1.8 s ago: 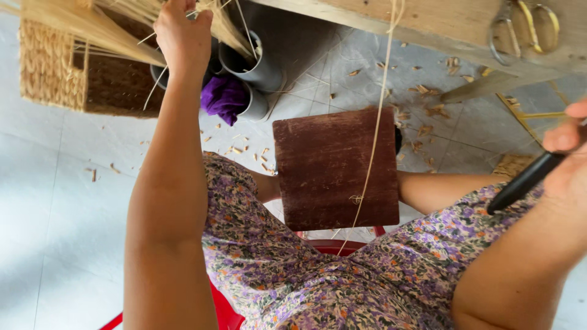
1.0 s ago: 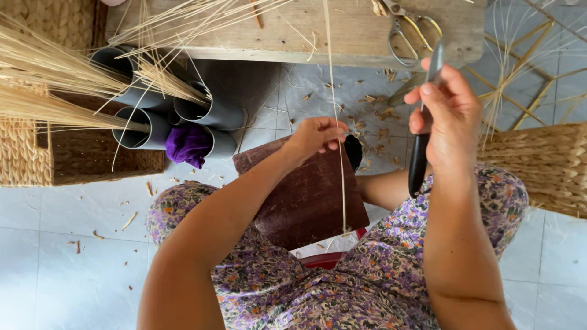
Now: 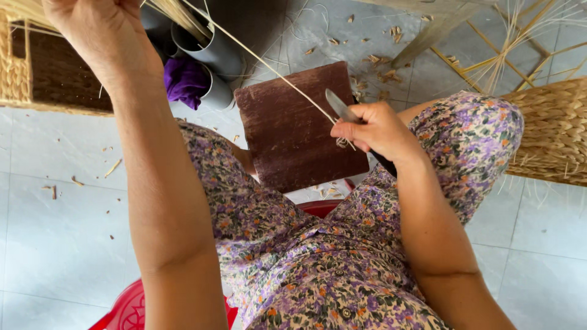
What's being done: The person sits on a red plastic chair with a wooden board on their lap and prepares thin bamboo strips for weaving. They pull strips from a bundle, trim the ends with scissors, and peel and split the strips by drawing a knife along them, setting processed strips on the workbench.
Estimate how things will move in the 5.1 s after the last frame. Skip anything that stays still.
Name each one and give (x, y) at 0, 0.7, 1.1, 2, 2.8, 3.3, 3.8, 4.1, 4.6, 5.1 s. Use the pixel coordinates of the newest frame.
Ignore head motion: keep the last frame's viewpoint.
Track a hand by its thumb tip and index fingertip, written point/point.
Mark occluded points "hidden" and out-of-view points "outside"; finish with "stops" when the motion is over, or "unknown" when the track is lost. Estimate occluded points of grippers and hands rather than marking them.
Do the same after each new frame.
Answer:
black-handled knife: (360, 130) (328, 167) (320, 145) (312, 142) stops
thin bamboo strip: (246, 49) (276, 100) (193, 40) (337, 12) outside outside outside outside outside outside
left hand: outside (283, 109)/(296, 88) (210, 64)/(216, 33) (312, 94)/(320, 91) outside outside outside (310, 4)/(324, 4) outside outside
right hand: (333, 130)/(336, 134) (308, 176)/(304, 173) (312, 133)/(307, 126) (351, 16)/(331, 29) outside outside outside outside outside outside

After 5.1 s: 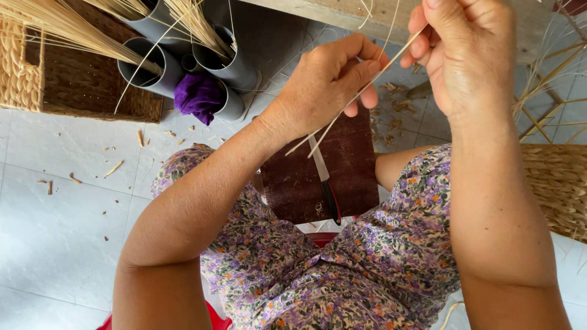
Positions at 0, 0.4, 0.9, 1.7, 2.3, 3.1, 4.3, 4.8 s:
thin bamboo strip: (404, 50) (413, 41) (542, 28) outside (531, 26) (552, 64) outside outside
thin bamboo strip: (382, 53) (391, 46) (543, 26) outside (532, 22) (558, 42) outside outside
left hand: (377, 65)/(380, 67) (371, 87)/(371, 90) (299, 107)/(295, 113) (349, 86)/(353, 82) (328, 48)/(350, 61) (350, 75)/(359, 69) outside outside
right hand: outside/(425, 18) (423, 10)/(408, 3) outside (394, 55)/(378, 55) (532, 25)/(507, 32) (515, 58)/(498, 50) (499, 18)/(477, 5) outside

